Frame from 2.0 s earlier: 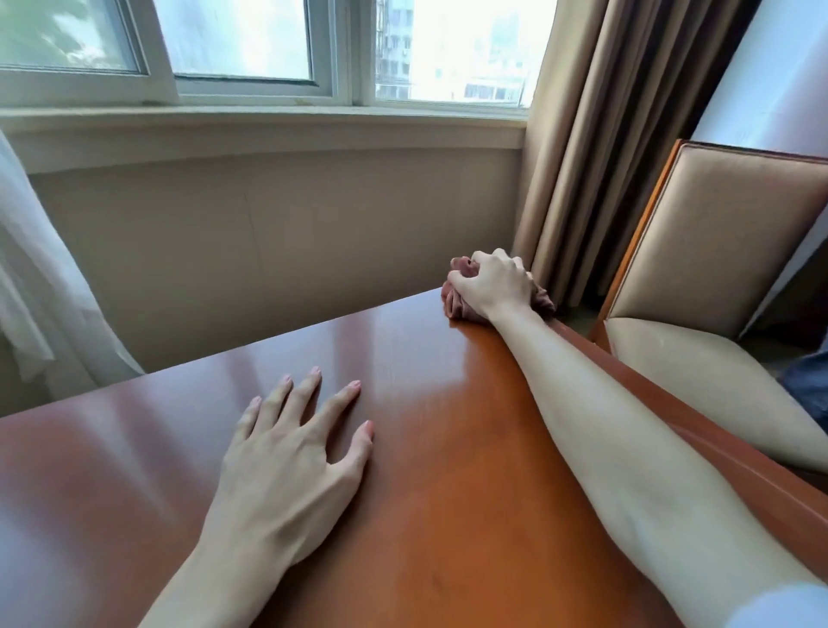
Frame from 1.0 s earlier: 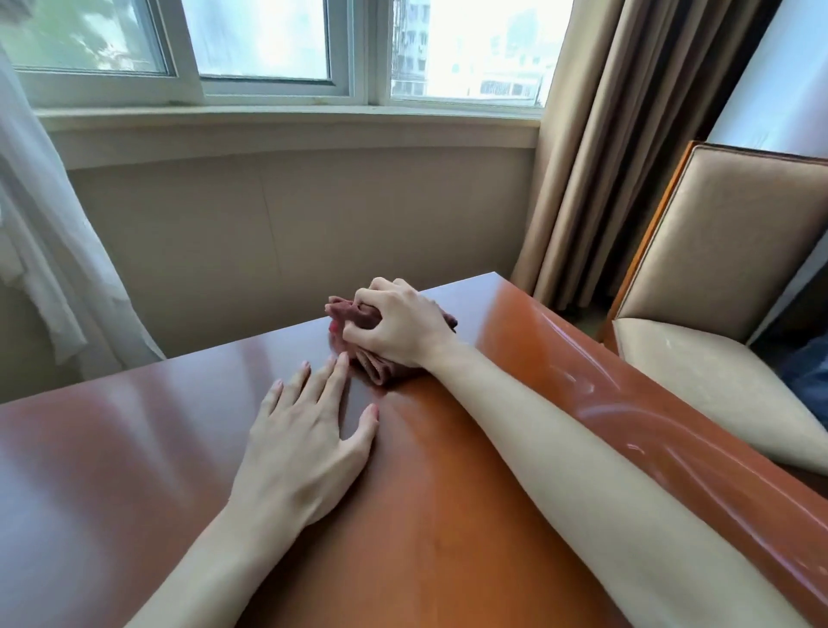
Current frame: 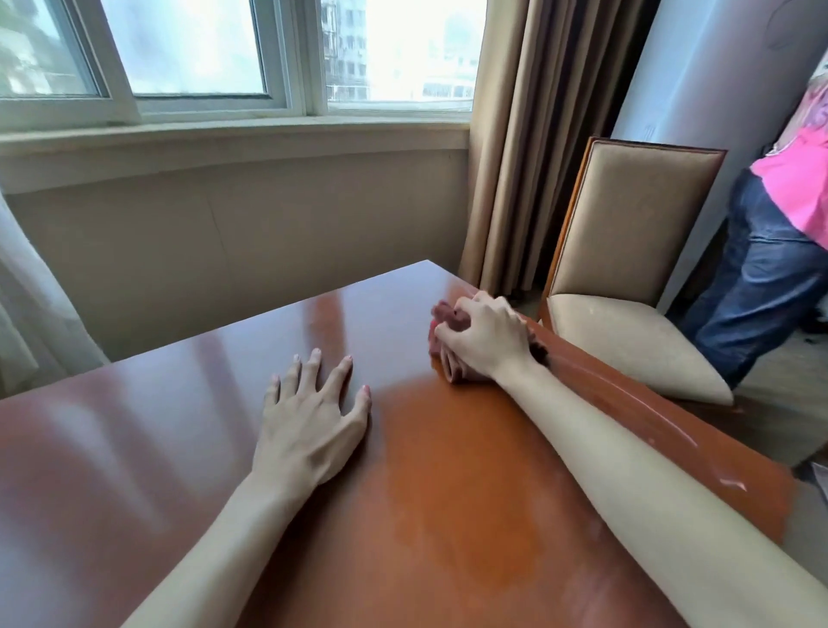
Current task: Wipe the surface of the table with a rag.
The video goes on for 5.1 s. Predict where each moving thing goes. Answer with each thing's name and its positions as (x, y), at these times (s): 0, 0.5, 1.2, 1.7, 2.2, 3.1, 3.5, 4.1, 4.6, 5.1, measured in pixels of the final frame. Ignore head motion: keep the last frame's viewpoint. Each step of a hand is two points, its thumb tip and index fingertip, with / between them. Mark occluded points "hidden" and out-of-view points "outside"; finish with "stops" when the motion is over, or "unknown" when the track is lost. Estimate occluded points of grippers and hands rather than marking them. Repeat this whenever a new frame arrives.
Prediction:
reddish-brown rag: (479, 343) (466, 369) (496, 312) (515, 484) (530, 336) (473, 358) (352, 292) (450, 476) (454, 288) (378, 293)
left hand: (362, 387)/(346, 351) (366, 385)/(348, 349) (363, 387)/(346, 349) (365, 390)/(348, 356) (366, 391)/(349, 354) (301, 393)/(282, 360) (297, 386)/(279, 348) (298, 391)/(279, 360) (299, 387)/(283, 352) (297, 387)/(284, 349)
right hand: (440, 328)/(458, 331) (426, 350)/(442, 353) (460, 296)/(475, 301) (462, 458)/(478, 455) (489, 319)/(507, 324) (429, 335)/(446, 331) (315, 288)/(332, 287) (405, 459)/(416, 446) (423, 273)/(439, 274) (347, 286)/(363, 287)

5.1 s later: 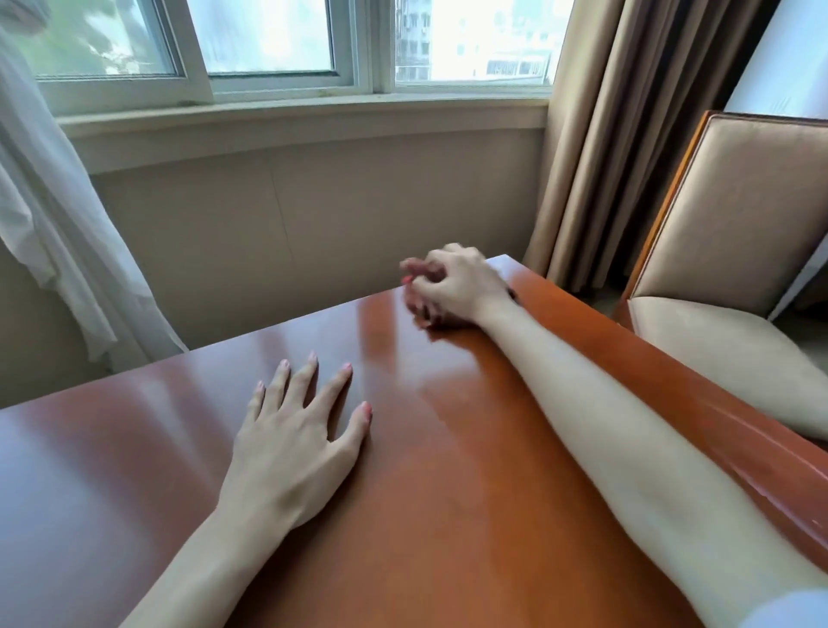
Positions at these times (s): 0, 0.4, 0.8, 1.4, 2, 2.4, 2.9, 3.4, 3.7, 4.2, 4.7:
reddish-brown rag: (452, 293) (448, 328) (589, 416) (460, 353) (343, 368) (346, 350) outside (625, 335) (652, 549) (678, 399) (692, 574)
left hand: (363, 406)/(348, 355) (361, 401)/(345, 359) (355, 406)/(343, 362) (357, 401)/(344, 360) (241, 420)/(228, 378) (240, 420)/(226, 380) (480, 498)/(463, 439) (491, 495)/(467, 420) (486, 492)/(463, 425) (491, 495)/(473, 425) (491, 495)/(473, 427)
right hand: (417, 283)/(433, 284) (407, 318)/(423, 313) (538, 395)/(552, 389) (411, 339)/(429, 334) (280, 362)/(304, 357) (291, 340)/(316, 339) outside (582, 311)/(598, 316) (582, 514)/(594, 495) (618, 371)/(638, 373) (617, 530)/(632, 520)

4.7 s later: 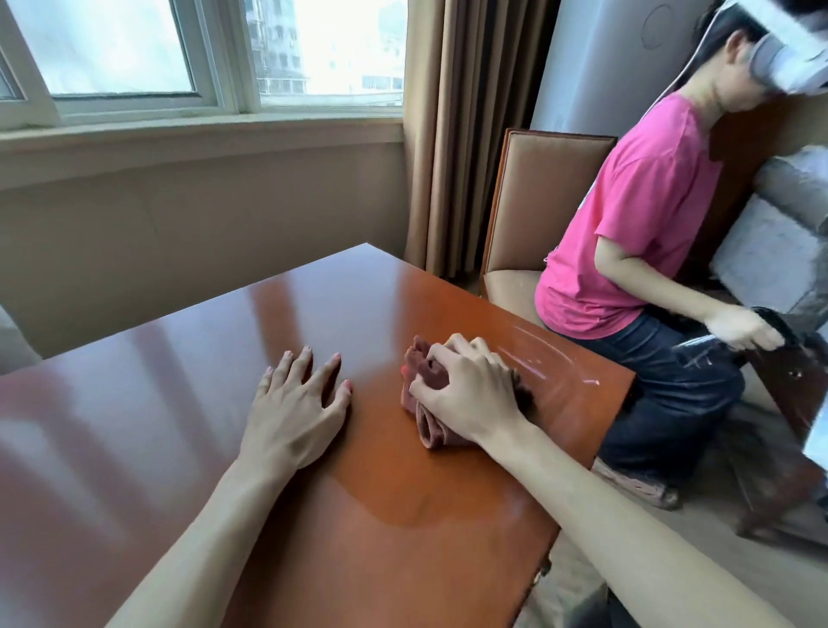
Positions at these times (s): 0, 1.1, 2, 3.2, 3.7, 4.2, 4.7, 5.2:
reddish-brown rag: (458, 394) (405, 373) (446, 418) (423, 386) (426, 292) (394, 536) (393, 499) (448, 476)
left hand: (347, 383)/(336, 351) (344, 385)/(320, 349) (340, 384)/(320, 353) (345, 385)/(325, 351) (344, 381)/(326, 349) (324, 415)/(310, 393) (260, 553)/(246, 485) (285, 585)/(263, 506)
right hand: (417, 380)/(431, 378) (365, 363)/(381, 358) (400, 406)/(414, 401) (384, 377)/(395, 369) (393, 281)/(407, 277) (342, 541)/(355, 510) (341, 506)/(355, 478) (382, 458)/(406, 443)

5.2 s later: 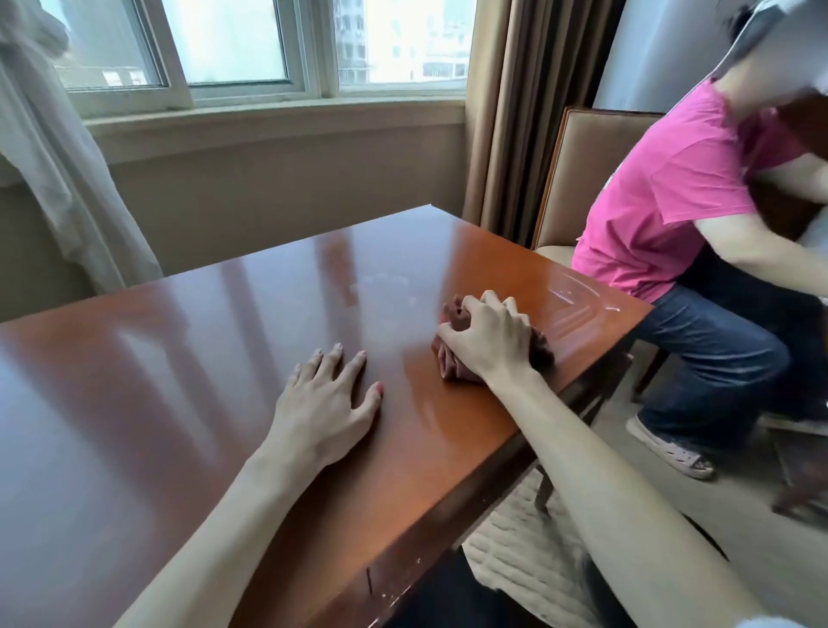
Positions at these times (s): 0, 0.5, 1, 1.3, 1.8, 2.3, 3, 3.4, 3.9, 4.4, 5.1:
reddish-brown rag: (486, 343) (461, 419) (526, 336) (536, 269) (538, 353) (567, 268) (594, 294) (613, 293) (594, 314) (563, 314) (486, 247)
left hand: (378, 385)/(360, 350) (381, 382)/(362, 348) (453, 322)/(443, 297) (457, 306)/(446, 287) (456, 310)/(445, 289) (456, 307)/(447, 287) (457, 309)/(446, 289) (457, 309)/(447, 288) (457, 310)/(448, 289) (457, 308)/(446, 287) (370, 268)/(355, 255)
right hand: (441, 324)/(458, 322) (424, 403)/(436, 393) (489, 321)/(496, 317) (504, 257)/(514, 260) (509, 336)/(516, 334) (537, 255)/(552, 261) (560, 274)/(576, 280) (581, 269)/(598, 275) (561, 295)/(576, 301) (534, 302)/(542, 302) (459, 231)/(471, 232)

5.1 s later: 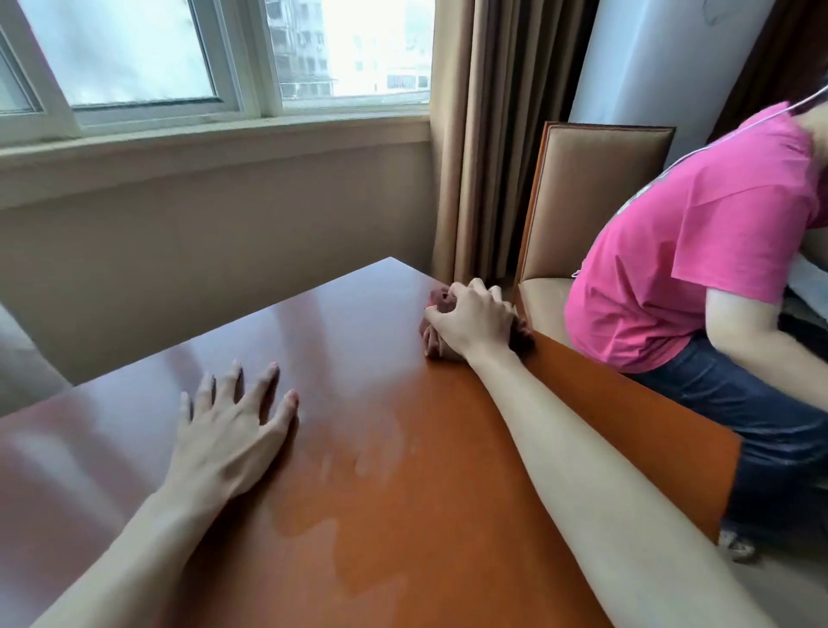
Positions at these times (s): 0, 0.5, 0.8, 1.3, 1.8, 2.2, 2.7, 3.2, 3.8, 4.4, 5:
reddish-brown rag: (471, 326) (359, 328) (388, 495) (301, 313) (375, 344) (350, 446) (397, 272) (281, 476) (301, 310) (286, 387) (258, 451)
left hand: (293, 395)/(275, 363) (283, 388)/(273, 358) (279, 396)/(271, 363) (278, 389)/(270, 356) (279, 390)/(271, 359) (270, 395)/(269, 367) (275, 388)/(269, 355) (199, 400)/(201, 376) (159, 415)/(149, 385) (160, 418)/(150, 384) (144, 471)/(155, 439)
right hand: (431, 308)/(447, 304) (322, 321)/(338, 318) (340, 497)/(349, 472) (255, 304)/(274, 300) (337, 339)/(352, 335) (299, 444)/(314, 425) (365, 262)/(383, 267) (220, 483)/(237, 453) (259, 304)/(280, 303) (229, 386)/(254, 377) (187, 454)/(210, 430)

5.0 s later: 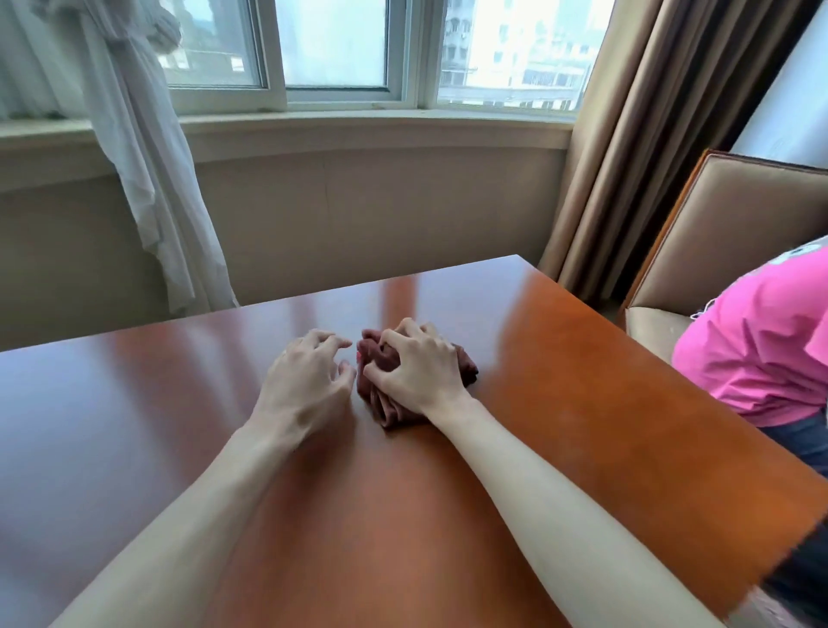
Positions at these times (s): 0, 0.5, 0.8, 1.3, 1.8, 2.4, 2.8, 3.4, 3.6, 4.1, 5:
reddish-brown rag: (410, 377) (597, 585) (647, 574) (743, 461) (624, 383) (643, 386) (602, 349) (467, 486) (410, 484) (388, 307) (373, 389)
left hand: (346, 364)/(348, 347) outside/(432, 604) (465, 546)/(449, 484) (535, 431)/(519, 390) (535, 424)/(516, 383) (526, 421)/(517, 384) (526, 417)/(516, 380) (299, 477)/(310, 443) (255, 452)/(255, 419) (248, 412)/(234, 375) (245, 415)/(235, 380)
right hand: (368, 363)/(380, 353) (525, 560)/(539, 530) (590, 554)/(594, 520) (692, 423)/(708, 424) (587, 359)/(595, 354) (604, 363)/(615, 361) (567, 328)/(577, 328) (407, 465)/(422, 443) (364, 473)/(383, 460) (352, 294)/(368, 296) (324, 380)/(345, 376)

